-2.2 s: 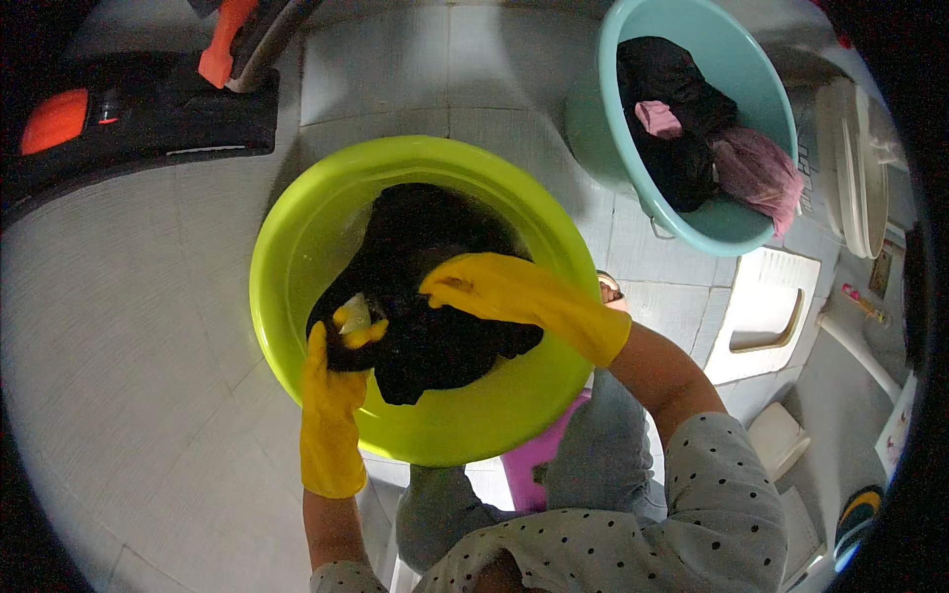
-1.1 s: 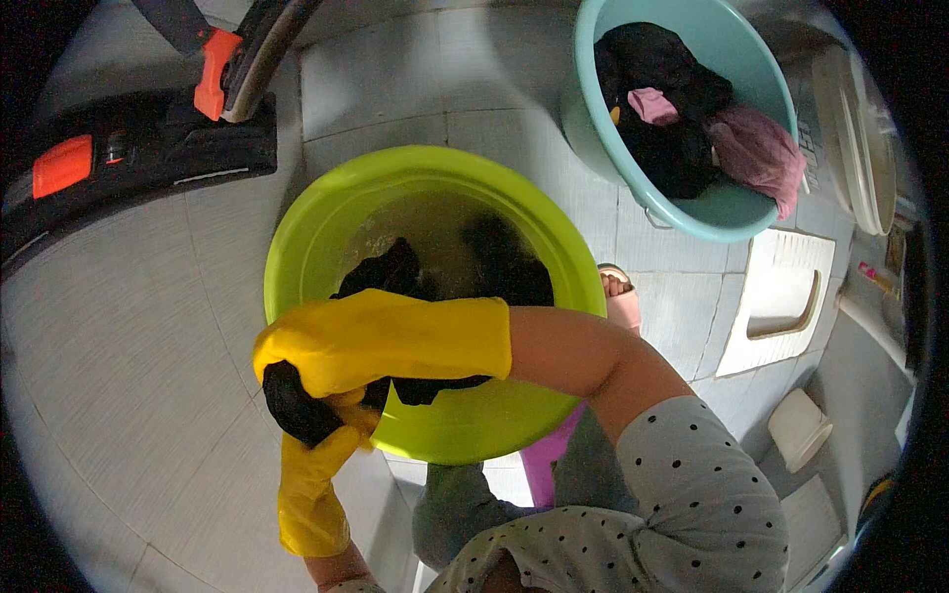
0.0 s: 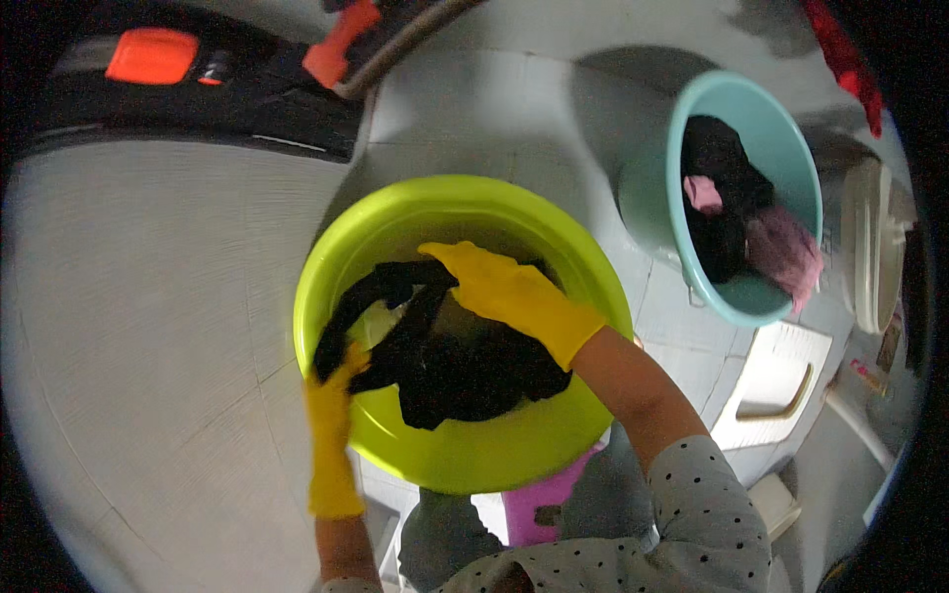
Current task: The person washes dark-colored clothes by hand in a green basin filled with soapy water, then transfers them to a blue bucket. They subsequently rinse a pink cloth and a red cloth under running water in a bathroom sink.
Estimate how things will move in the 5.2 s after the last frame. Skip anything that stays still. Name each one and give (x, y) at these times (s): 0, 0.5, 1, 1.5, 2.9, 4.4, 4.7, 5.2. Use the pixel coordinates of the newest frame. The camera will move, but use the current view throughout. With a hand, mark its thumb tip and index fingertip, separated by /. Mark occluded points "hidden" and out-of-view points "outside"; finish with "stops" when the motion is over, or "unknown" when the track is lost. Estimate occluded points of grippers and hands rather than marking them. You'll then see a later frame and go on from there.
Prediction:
small black garment: (389, 308) (415, 284) (428, 308) (411, 289) (417, 316) (396, 364) (376, 370) (444, 314)
left hand: (354, 363)/(342, 341) (385, 296)/(418, 287) (403, 304)/(409, 298) (385, 300)/(416, 295) (422, 355)/(388, 312) (358, 359)/(406, 326) (356, 351)/(397, 283) (445, 301)/(430, 292)
right hand: (455, 291)/(427, 252) (430, 334)/(397, 321) (439, 278)/(419, 248) (418, 339)/(400, 323) (403, 395)/(381, 374) (417, 392)/(377, 417) (415, 418)/(406, 423) (439, 362)/(452, 321)

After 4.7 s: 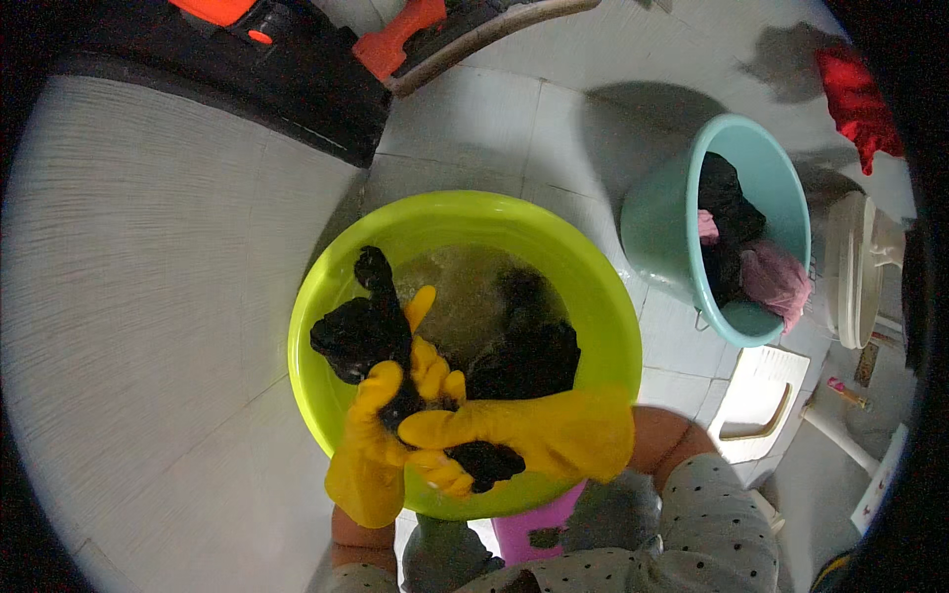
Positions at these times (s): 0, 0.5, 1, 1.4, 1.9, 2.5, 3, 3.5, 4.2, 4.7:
small black garment: (397, 393) (442, 336) (421, 396) (438, 426) (444, 361) (431, 410) (443, 472) (450, 388) (771, 224) (730, 186)
left hand: (383, 372)/(417, 301) (445, 322)/(427, 313) (371, 376)/(404, 360) (350, 399)/(382, 335) (452, 335)/(439, 316) (366, 340)/(417, 293) (366, 395)/(403, 366) (446, 354)/(461, 359) (445, 358)/(466, 348) (451, 372)/(466, 363)
right hand: (440, 443)/(425, 448) (442, 384)/(451, 344) (427, 392)/(421, 422) (471, 402)/(410, 424) (433, 392)/(447, 350) (441, 411)/(423, 458) (465, 424)/(430, 458) (462, 418)/(462, 395) (799, 245)/(825, 211) (752, 214)/(767, 184)

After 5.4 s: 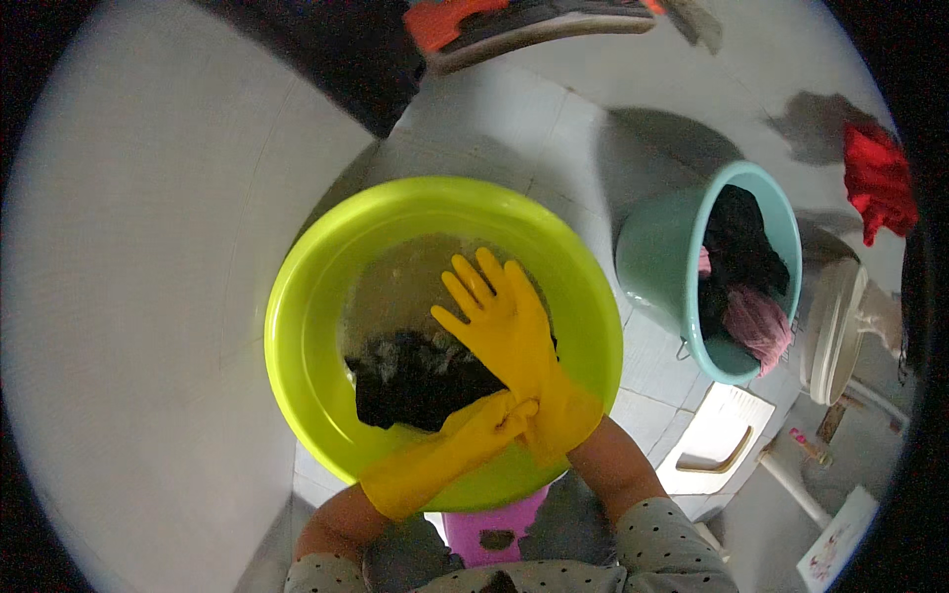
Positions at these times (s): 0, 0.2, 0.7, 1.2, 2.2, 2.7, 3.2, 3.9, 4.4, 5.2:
long black garment: (430, 385) (430, 385) (430, 385) (449, 380) (456, 343) (451, 361) (477, 492) outside hidden hidden
left hand: (537, 413)/(538, 408) (550, 419)/(544, 412) (501, 401)/(494, 390) (395, 374)/(386, 361) (428, 363)/(410, 317) (382, 402)/(389, 376) (393, 494)/(399, 466) (304, 538)/(284, 494) unknown
right hand: (517, 269)/(478, 254) (528, 266)/(483, 258) (484, 312)/(494, 291) (483, 340)/(479, 314) (476, 387)/(466, 338) (539, 385)/(522, 359) (560, 455)/(563, 414) outside/(658, 583) unknown

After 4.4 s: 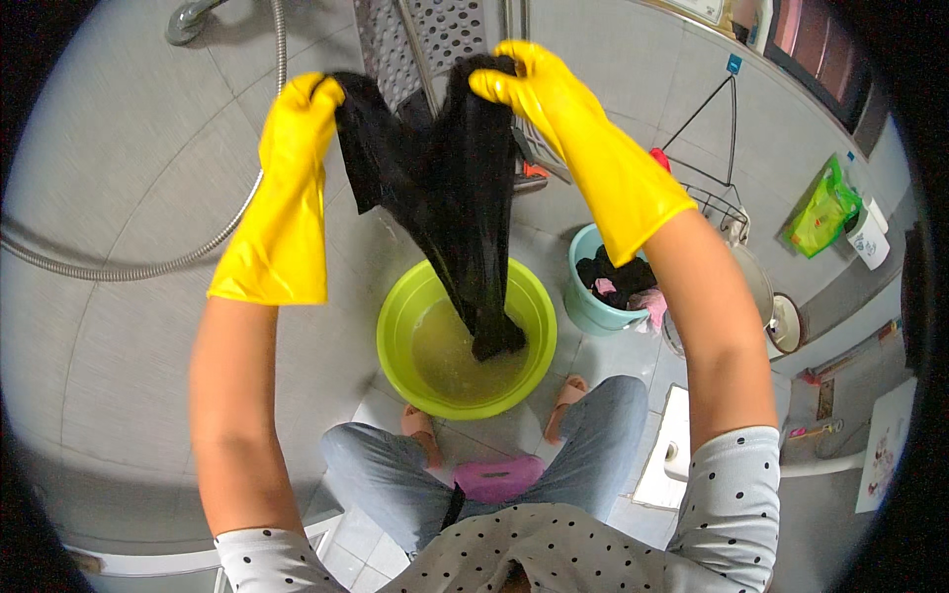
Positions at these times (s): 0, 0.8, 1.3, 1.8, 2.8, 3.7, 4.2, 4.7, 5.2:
long black garment: (452, 193) (422, 153) (466, 289) (467, 329) (466, 326) (468, 338) (473, 346) (476, 349) (480, 357)
left hand: (337, 87)/(337, 80) outside (406, 296)/(398, 292) (422, 372)/(418, 372) (481, 337)/(484, 345) (425, 351)/(420, 347) (445, 378)/(437, 372) (463, 375)/(457, 374) (476, 396)/(471, 395)
right hand: (470, 86)/(493, 57) outside (507, 268)/(509, 256) (528, 360)/(528, 358) (495, 331)/(492, 333) (501, 359)/(500, 353) (491, 381)/(488, 376) (502, 385)/(499, 381) (500, 391)/(501, 392)

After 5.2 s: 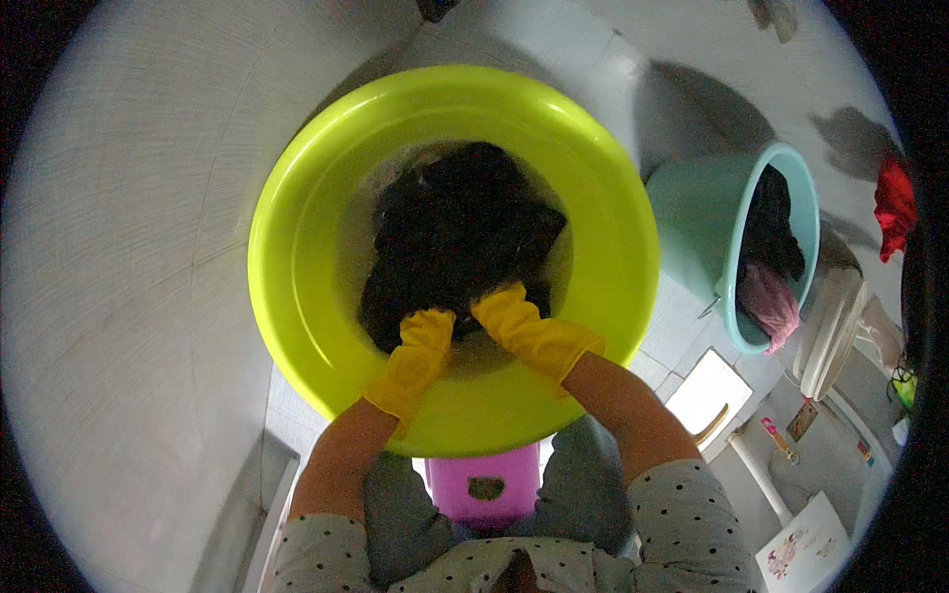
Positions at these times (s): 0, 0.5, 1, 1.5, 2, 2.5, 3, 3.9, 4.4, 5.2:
long black garment: (460, 245) (467, 248) (533, 346) (450, 261) (449, 263) (418, 318) (435, 252) (437, 254) (447, 253) (448, 247)
left hand: (454, 340)/(445, 330) (474, 321)/(476, 315) (451, 280)/(474, 281) (323, 216)/(346, 154) (350, 293)/(418, 226) (312, 252)/(356, 217) (386, 268)/(376, 242) (411, 264)/(416, 238) (394, 246)/(409, 237) (405, 243)/(427, 239)
right hand: (489, 307)/(489, 302) (469, 346)/(475, 326) (587, 480)/(589, 385) (586, 323)/(585, 305) (447, 343)/(449, 288) (504, 450)/(513, 411) (510, 274)/(522, 242) (396, 334)/(372, 295) (502, 261)/(492, 210) (408, 317)/(393, 288)

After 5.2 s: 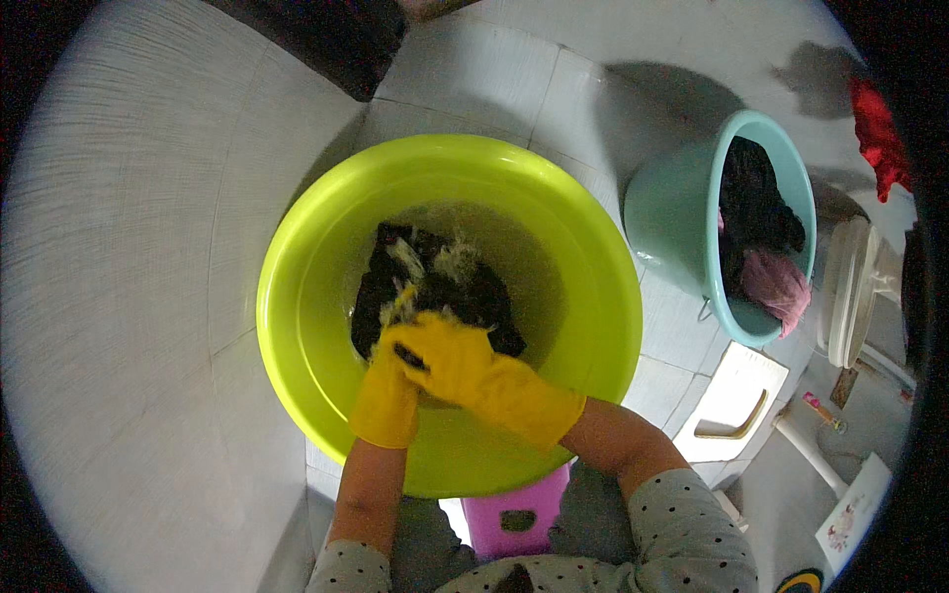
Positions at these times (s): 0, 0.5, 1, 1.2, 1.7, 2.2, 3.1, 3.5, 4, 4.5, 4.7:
long black garment: (437, 299) (433, 327) (422, 433) (413, 316) (440, 325) (422, 323) (440, 324) (444, 303) (443, 289) (437, 292) (454, 306)
left hand: (400, 302)/(422, 293) (364, 301)/(397, 307) (398, 469)/(407, 466) (380, 393)/(368, 370) (391, 283)/(394, 263) (404, 363)/(379, 329) (400, 363)/(380, 334) (424, 309)/(383, 267) (372, 302)/(364, 277) (397, 322)/(362, 279) (393, 332)/(368, 288)
right hand: (405, 372)/(387, 348) (474, 412)/(458, 356) (467, 341)/(434, 295) (497, 299)/(473, 232) (451, 299)/(428, 274) (395, 326)/(374, 296) (402, 385)/(376, 370) (474, 275)/(454, 230) (458, 324)/(456, 297) (482, 391)/(476, 368) (525, 415)/(518, 384)

